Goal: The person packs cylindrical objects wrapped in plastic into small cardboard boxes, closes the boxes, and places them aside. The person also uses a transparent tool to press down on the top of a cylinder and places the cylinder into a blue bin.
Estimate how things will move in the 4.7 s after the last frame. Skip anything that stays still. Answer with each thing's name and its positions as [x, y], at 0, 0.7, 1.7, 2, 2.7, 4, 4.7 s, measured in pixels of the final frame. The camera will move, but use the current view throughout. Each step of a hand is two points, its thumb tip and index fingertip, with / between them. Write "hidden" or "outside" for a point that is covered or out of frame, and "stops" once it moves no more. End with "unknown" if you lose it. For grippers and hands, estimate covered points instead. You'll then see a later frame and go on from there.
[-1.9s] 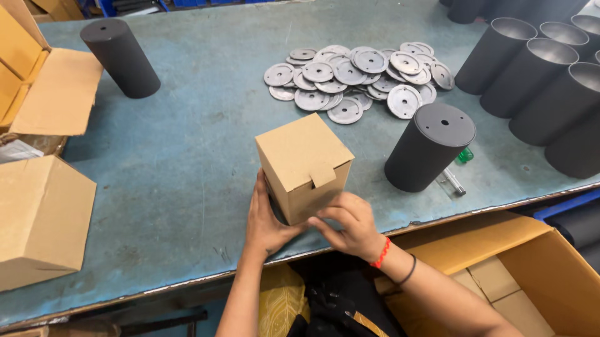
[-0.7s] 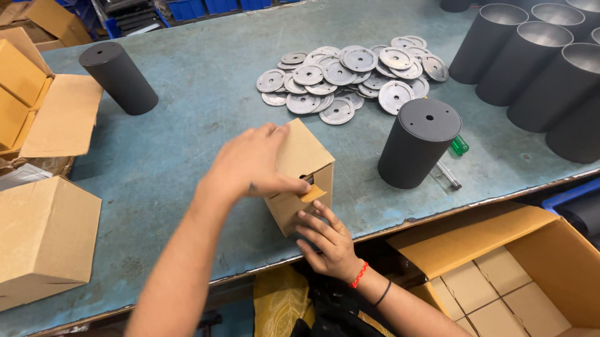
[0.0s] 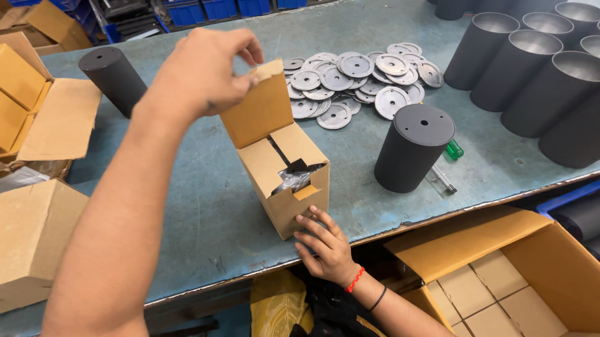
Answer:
small cardboard box: [287, 181] [290, 189] [278, 193] [281, 187] [288, 185] [289, 196] [289, 196]
clear plastic bag: [294, 179] [294, 179] [294, 179] [294, 179] [294, 179] [288, 168] [280, 158]
left hand: [250, 78]/[252, 60] [300, 156]/[271, 113] [236, 166]/[228, 139] [233, 198]/[227, 167] [268, 218]/[257, 180] [269, 156]/[270, 145] [268, 194]/[272, 181]
right hand: [299, 243]/[298, 235] [299, 244]/[299, 235] [303, 143]/[298, 118] [332, 133]/[325, 112] [324, 141]/[317, 129] [294, 142]/[293, 130] [303, 189]/[289, 177]

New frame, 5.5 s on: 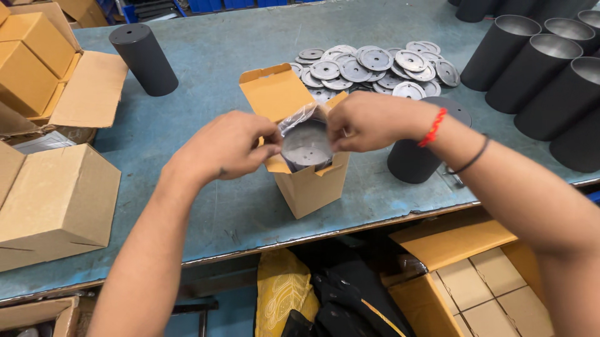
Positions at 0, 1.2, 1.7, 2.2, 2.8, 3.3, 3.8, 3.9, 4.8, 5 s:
small cardboard box: [309, 170] [309, 171] [312, 174] [256, 178] [252, 182] [265, 174] [268, 173] [261, 175] [271, 173] [272, 174]
black metal cylinder: [307, 147] [292, 136] [295, 116] [325, 122] [349, 126] [359, 137] [373, 135] [373, 145] stops
clear plastic bag: [300, 126] [285, 143] [298, 142] [282, 131] [265, 119] [280, 128] [278, 138] [273, 151] [252, 175] [252, 175]
round black lid with holes: hidden hidden hidden hidden [328, 109] [359, 107] [380, 105] [378, 123] stops
left hand: [276, 151]/[275, 147] [316, 215]/[269, 164] [317, 210]/[268, 164] [265, 226]/[187, 187] [236, 169]/[236, 164] [255, 162]/[252, 160] [264, 147]/[253, 153] [256, 168]/[249, 177] [217, 139]/[229, 129] [250, 144]/[242, 124]
right hand: [339, 147]/[337, 146] [307, 170]/[310, 163] [323, 118]/[319, 105] unknown

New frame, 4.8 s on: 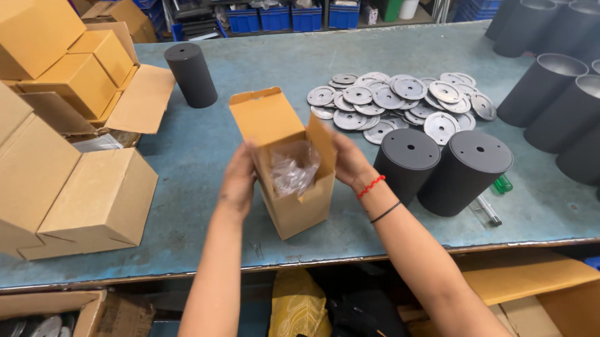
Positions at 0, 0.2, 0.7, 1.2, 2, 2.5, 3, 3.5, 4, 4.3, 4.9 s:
small cardboard box: [295, 185] [297, 187] [298, 185] [298, 187] [299, 186] [293, 185] [292, 185] [294, 186] [251, 187] [69, 146] [60, 172]
left hand: [250, 148]/[261, 140] [280, 156]/[274, 136] [265, 156]/[274, 138] [289, 195]/[259, 149] [283, 200]/[268, 160] [279, 199]/[264, 158] [279, 200]/[263, 157] [279, 204]/[261, 157] [251, 216]/[207, 175] [58, 163]/[2, 139] [87, 195]/[55, 144]
right hand: [325, 131]/[308, 127] [307, 151]/[304, 129] [335, 174]/[320, 152] [327, 185]/[319, 163] [336, 177]/[322, 170] [307, 211]/[308, 194] [307, 208]/[311, 192] [304, 192]/[319, 186] [325, 215]/[325, 196] [321, 220]/[317, 211] [318, 221]/[315, 214]

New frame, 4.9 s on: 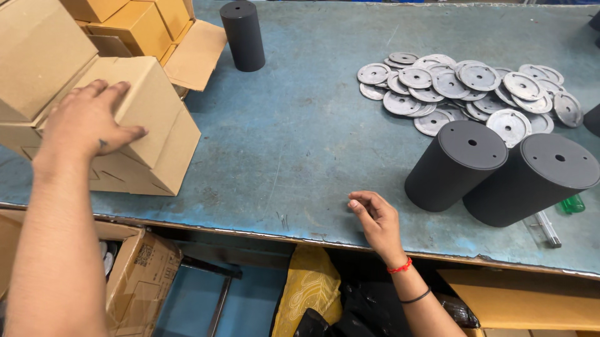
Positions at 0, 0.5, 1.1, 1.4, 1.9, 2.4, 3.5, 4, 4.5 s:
small cardboard box: [127, 108] [146, 97] hidden hidden hidden hidden hidden hidden hidden
black metal cylinder: [453, 166] [453, 166] [453, 166] [453, 166] [453, 166] [453, 166] [408, 169] [405, 171] [402, 173]
round black lid with holes: [472, 144] [472, 144] [472, 144] [472, 144] [472, 144] [472, 144] [421, 153] [414, 156] [400, 150]
transparent bar tool: [547, 229] [547, 229] [547, 229] [547, 229] [547, 229] [543, 211] [396, 120] [382, 126] [377, 151]
left hand: [146, 133]/[124, 81] [164, 132]/[152, 87] [383, 324]/[407, 281] outside/[471, 309] outside/[477, 307] [422, 220]/[394, 153] [415, 206]/[403, 139] [413, 206]/[400, 139] [410, 209]/[401, 142]
right hand: [354, 203]/[352, 196] [357, 201]/[356, 197] [358, 207]/[356, 202] [476, 271]/[467, 260] [550, 272]/[542, 268] [531, 213]/[548, 205] [439, 150]/[433, 131] [419, 155]/[420, 134] [439, 156]/[405, 157]

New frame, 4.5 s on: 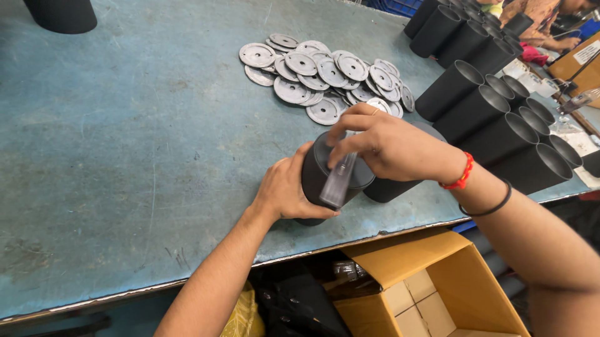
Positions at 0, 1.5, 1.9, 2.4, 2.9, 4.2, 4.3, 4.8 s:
round black lid with holes: [341, 159] [343, 160] [347, 160] [345, 162] [345, 161] [345, 155] [346, 150] [360, 14]
transparent bar tool: [341, 172] [354, 167] [357, 160] [339, 157] [360, 168] [367, 156] [367, 154] [378, 25]
right hand: [366, 157]/[335, 163] [340, 155]/[346, 119] [360, 147]/[331, 135] [358, 156]/[324, 134] [373, 166]/[342, 160] [365, 200]/[347, 156] [365, 198]/[348, 154] [369, 4]/[364, 19]

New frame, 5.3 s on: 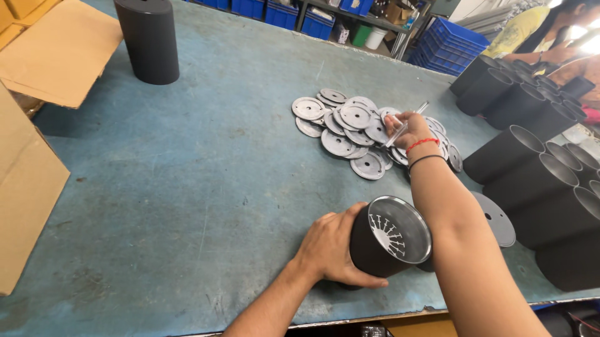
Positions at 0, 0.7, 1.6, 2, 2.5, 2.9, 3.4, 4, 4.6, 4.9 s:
black metal cylinder: [382, 242] [375, 213] outside outside outside outside outside outside stops
black metal cylinder: [483, 225] [483, 225] [483, 225] [483, 225] [483, 225] [483, 225] [483, 225] [478, 245] [392, 272] [360, 264]
transparent bar tool: [405, 125] [446, 252] outside outside outside [561, 222] [587, 251] [489, 223] [414, 274] [430, 236]
left hand: [381, 283]/[361, 201] [388, 254]/[364, 200] [398, 322]/[415, 288] [401, 301]/[402, 275] [400, 290]/[396, 267] [405, 289]/[401, 267] [402, 289]/[398, 268] [396, 280]/[392, 257] [367, 246]/[375, 211] [335, 221]/[357, 222]
right hand: [400, 114]/[393, 114] [427, 231]/[418, 219] outside outside [590, 246]/outside [533, 228]/[564, 213] [564, 252]/outside [478, 248]/[492, 199] [409, 308]/[411, 221] [411, 269]/[412, 222]

